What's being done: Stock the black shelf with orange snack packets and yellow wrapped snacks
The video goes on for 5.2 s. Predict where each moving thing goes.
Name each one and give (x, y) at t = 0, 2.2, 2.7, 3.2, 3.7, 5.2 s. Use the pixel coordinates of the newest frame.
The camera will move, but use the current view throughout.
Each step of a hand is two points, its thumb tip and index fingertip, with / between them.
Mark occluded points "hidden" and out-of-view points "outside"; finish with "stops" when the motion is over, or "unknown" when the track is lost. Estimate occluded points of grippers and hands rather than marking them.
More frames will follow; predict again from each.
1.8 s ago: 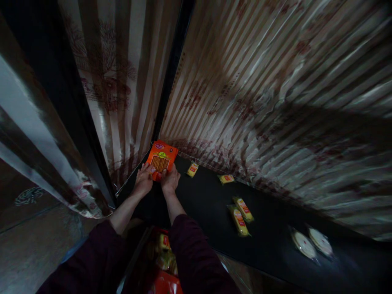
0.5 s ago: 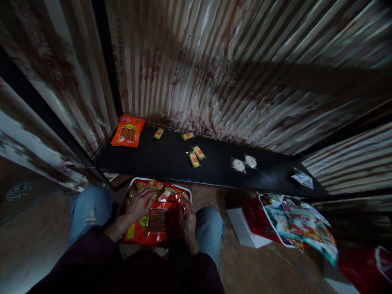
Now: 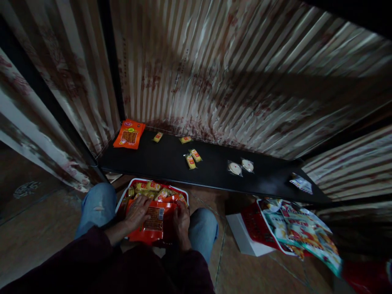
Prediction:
orange snack packet: (151, 219) (157, 202) (166, 193) (175, 185) (159, 187) (151, 179)
left hand: (148, 214)/(153, 201) (154, 188)/(148, 193) (155, 175)/(154, 179) (153, 199)/(154, 199) (152, 187)/(163, 185) (136, 171)/(142, 174)

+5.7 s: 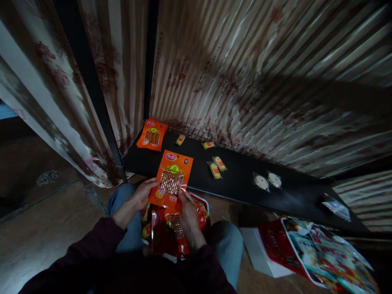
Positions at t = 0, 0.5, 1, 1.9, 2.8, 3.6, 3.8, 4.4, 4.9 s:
orange snack packet: (171, 181) (175, 173) (163, 172) (156, 168) (159, 151) (152, 135) stops
left hand: (163, 184)/(163, 181) (160, 178)/(159, 172) (166, 182)/(167, 178) (153, 168)/(158, 167) (150, 161)/(152, 156) (143, 142)/(148, 137) (144, 143)/(148, 139) (149, 145)/(151, 139) (149, 144)/(150, 139)
right hand: (179, 191)/(179, 190) (182, 184)/(179, 183) (162, 197)/(162, 186) (167, 180)/(167, 171) (164, 157)/(164, 157) (160, 143)/(159, 142) (160, 146)/(160, 144) (161, 146)/(162, 141) (159, 145)/(162, 140)

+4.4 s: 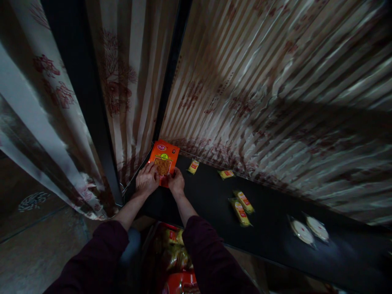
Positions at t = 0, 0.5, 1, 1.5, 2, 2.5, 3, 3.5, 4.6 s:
orange snack packet: (182, 284) (182, 284) (182, 284) outside (181, 288) (176, 285) (188, 282) (212, 256) (191, 254)
left hand: (157, 174)/(159, 166) (157, 172)/(157, 166) (156, 178)/(157, 171) (156, 205)/(158, 192) outside/(194, 285) (194, 291)/(192, 292) outside/(222, 292) (201, 282)/(196, 270) (210, 276)/(228, 278)
right hand: (170, 174)/(171, 168) (168, 174)/(172, 167) (187, 228)/(184, 216) outside/(224, 293) outside/(220, 293) outside/(223, 293) outside outside outside

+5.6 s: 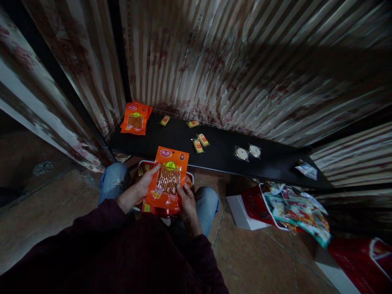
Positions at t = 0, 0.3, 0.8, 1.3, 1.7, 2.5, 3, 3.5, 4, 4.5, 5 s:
orange snack packet: (167, 180) (171, 175) (169, 168) (159, 174) (156, 173) (144, 154) (151, 144) (138, 138) (133, 126) stops
left hand: (164, 164)/(177, 170) (162, 166)/(168, 166) (167, 174)/(168, 166) (155, 168)/(159, 168) (151, 166)/(157, 167) (141, 158)/(151, 156) (141, 152)/(140, 143) (130, 143)/(129, 136) (125, 129)/(126, 123) (128, 129)/(128, 123) (131, 127)/(128, 121)
right hand: (178, 185)/(176, 180) (181, 182)/(179, 178) (170, 184)/(169, 175) (164, 182)/(164, 172) (170, 177)/(172, 169) (148, 179)/(149, 163) (157, 155)/(157, 152) (142, 143)/(141, 142) (142, 132)/(140, 132) (142, 132)/(141, 131) (140, 130)/(145, 125)

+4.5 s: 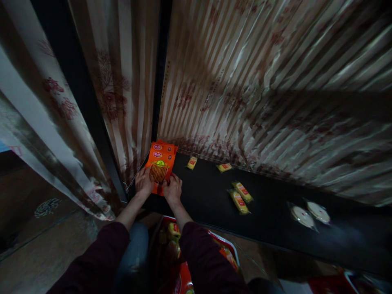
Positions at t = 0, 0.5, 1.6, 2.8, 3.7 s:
left hand: (150, 176)/(151, 167) (155, 174)/(151, 164) (158, 174)/(155, 165) (162, 180)/(157, 170) (160, 169)/(151, 159)
right hand: (166, 181)/(165, 177) (165, 178)/(170, 171) (171, 178)/(173, 170) (206, 257)/(198, 247) (174, 157)/(173, 155)

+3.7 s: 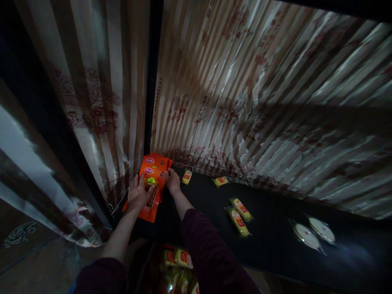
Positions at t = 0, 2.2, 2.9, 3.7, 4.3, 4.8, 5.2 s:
orange snack packet: (151, 185) (149, 191) (147, 191) (145, 195) (145, 198) (142, 197) (144, 202)
left hand: (151, 186)/(142, 175) (147, 183)/(140, 174) (148, 184)/(139, 175) (150, 183)/(142, 176) (151, 184)/(145, 176) (154, 185)/(152, 176) (190, 268)/(199, 260)
right hand: (167, 172)/(166, 170) (167, 174)/(171, 167) (160, 176)/(168, 170) (160, 180)/(164, 175) (162, 179)/(164, 175) (167, 198)/(169, 187) outside/(204, 273)

